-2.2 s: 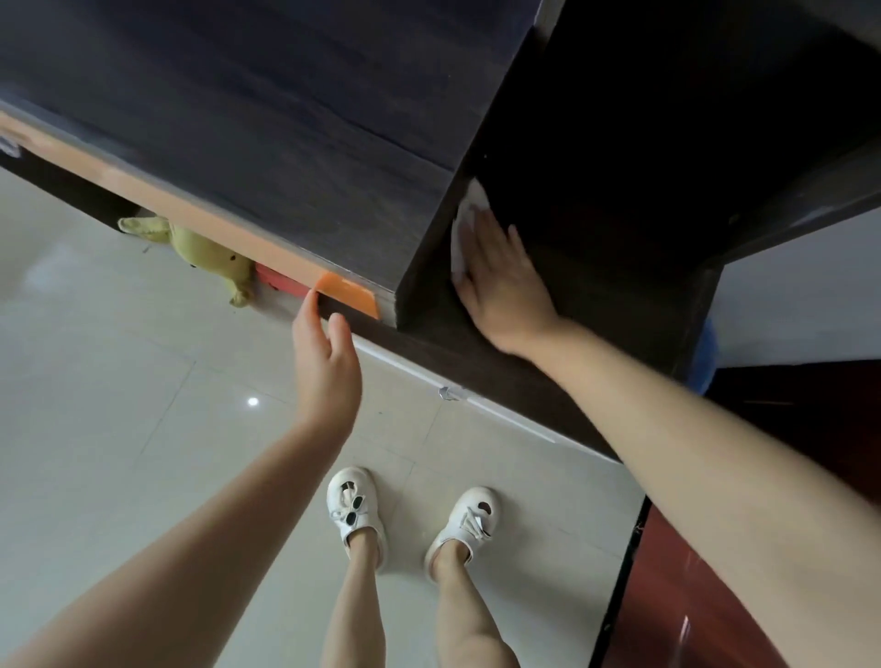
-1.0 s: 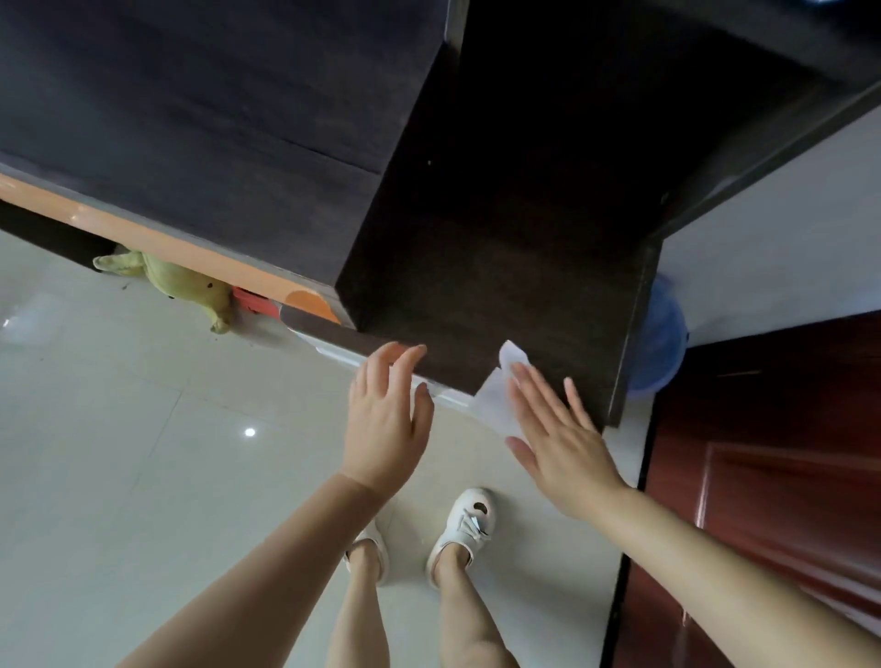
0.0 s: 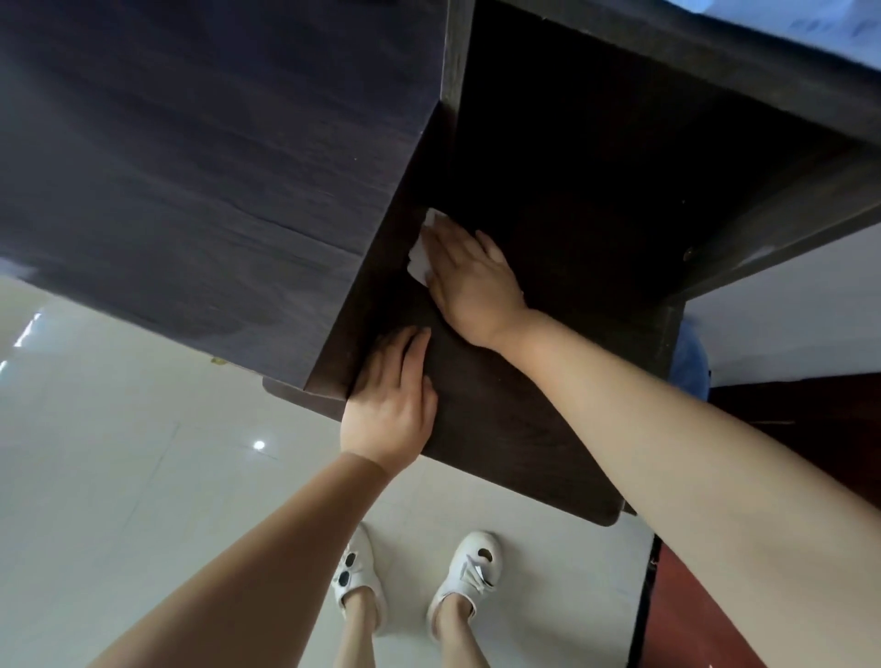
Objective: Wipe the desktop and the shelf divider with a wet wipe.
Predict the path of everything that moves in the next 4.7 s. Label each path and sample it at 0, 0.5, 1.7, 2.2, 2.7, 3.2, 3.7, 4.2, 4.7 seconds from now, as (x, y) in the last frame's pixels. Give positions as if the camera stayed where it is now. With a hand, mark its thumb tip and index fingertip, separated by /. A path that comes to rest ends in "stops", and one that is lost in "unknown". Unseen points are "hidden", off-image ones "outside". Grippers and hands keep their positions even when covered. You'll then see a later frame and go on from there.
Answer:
white wet wipe: (425, 248) (594, 222) (608, 344) (533, 432) outside outside outside (655, 409) (659, 412)
left hand: (422, 372)/(416, 332) (424, 372)/(419, 340) (424, 375)/(420, 345) (421, 397)/(420, 358) (739, 473)/(753, 371) outside (721, 474)/(712, 440) (610, 458)/(612, 434) (666, 440)/(672, 405)
right hand: (433, 263)/(432, 219) (557, 229)/(595, 202) (586, 361)/(590, 312) (550, 440)/(515, 419) outside outside (873, 437)/(833, 415) (652, 393)/(639, 380) (773, 360)/(760, 347)

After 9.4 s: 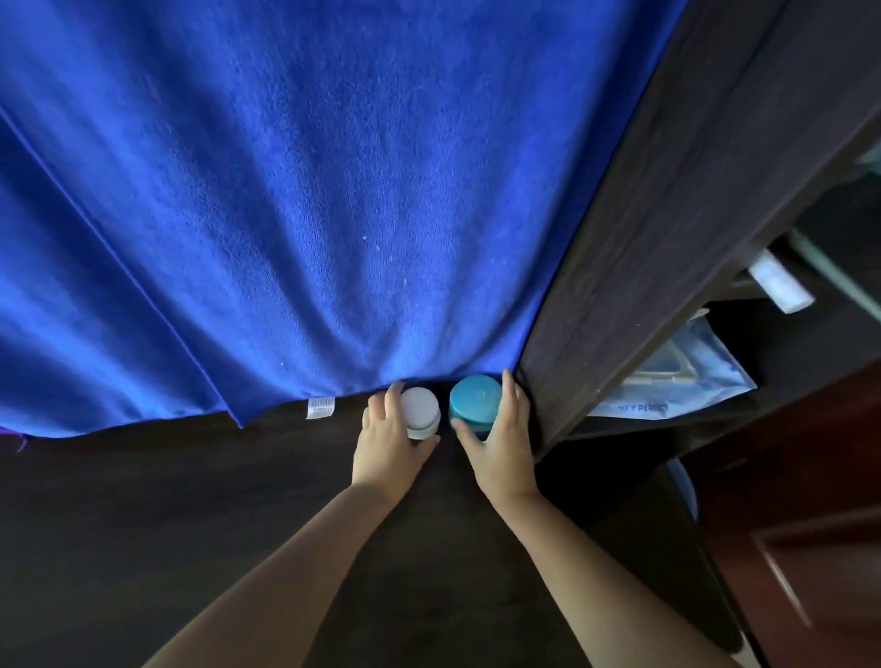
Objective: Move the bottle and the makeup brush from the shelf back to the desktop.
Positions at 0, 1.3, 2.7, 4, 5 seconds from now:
jar with shiny copper lid: hidden (851, 142) (443, 487) hidden (448, 471)
small square glass bottle: hidden outside (499, 466) (491, 461) (491, 461)
white-handled makeup brush: (775, 278) (775, 278) (775, 278) hidden (392, 448)
green-handled makeup brush: (830, 271) (830, 271) (830, 271) outside (563, 508)
left hand: (438, 430)/(399, 379) outside/(821, 50) (470, 511)/(434, 453) (836, 222)/(778, 217) (385, 512)/(393, 518)
right hand: (453, 419)/(504, 370) outside (487, 480)/(497, 448) (818, 179)/(804, 175) (523, 477)/(529, 481)

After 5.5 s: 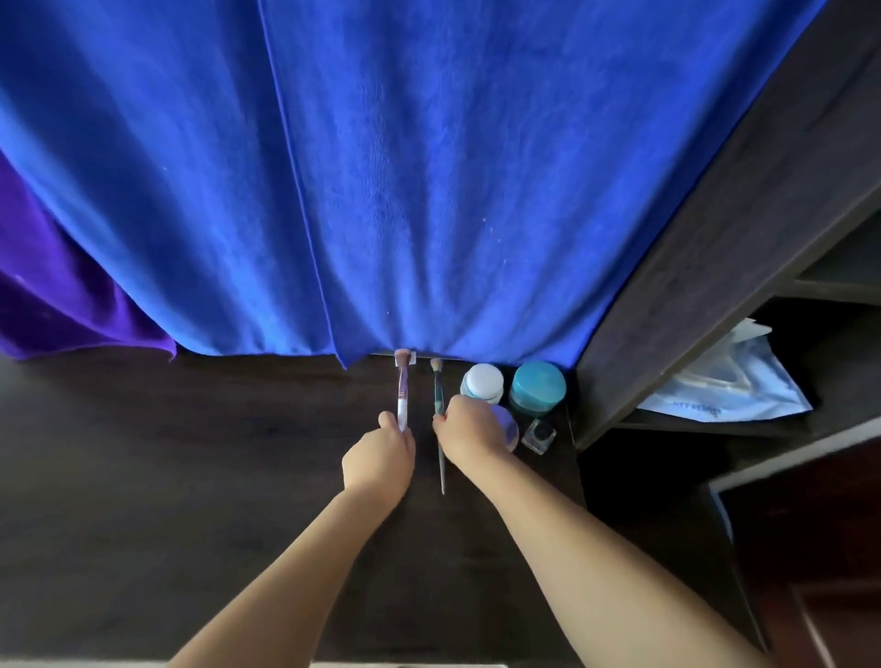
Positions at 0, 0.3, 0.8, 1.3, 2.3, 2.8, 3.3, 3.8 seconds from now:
white-handled makeup brush: (402, 402) (419, 419) hidden hidden hidden (421, 453) (421, 453) hidden
green-handled makeup brush: (439, 420) (447, 425) (483, 489) (483, 489) (483, 489) (483, 489) hidden hidden
light blue capped bottle: outside outside outside outside outside (626, 296) (318, 397) (338, 368)
light blue pump bottle: outside outside outside outside outside (848, 302) (418, 389) (402, 377)
left hand: (401, 420)/(390, 434) (420, 442)/(401, 445) (521, 356)/(502, 366) outside outside (650, 380)/(621, 268) (332, 432)/(312, 397) (348, 398)/(337, 363)
right hand: (440, 409)/(449, 411) (462, 418)/(462, 409) (564, 343)/(569, 361) outside outside (793, 358)/(872, 268) (397, 414)/(428, 387) (380, 399)/(412, 371)

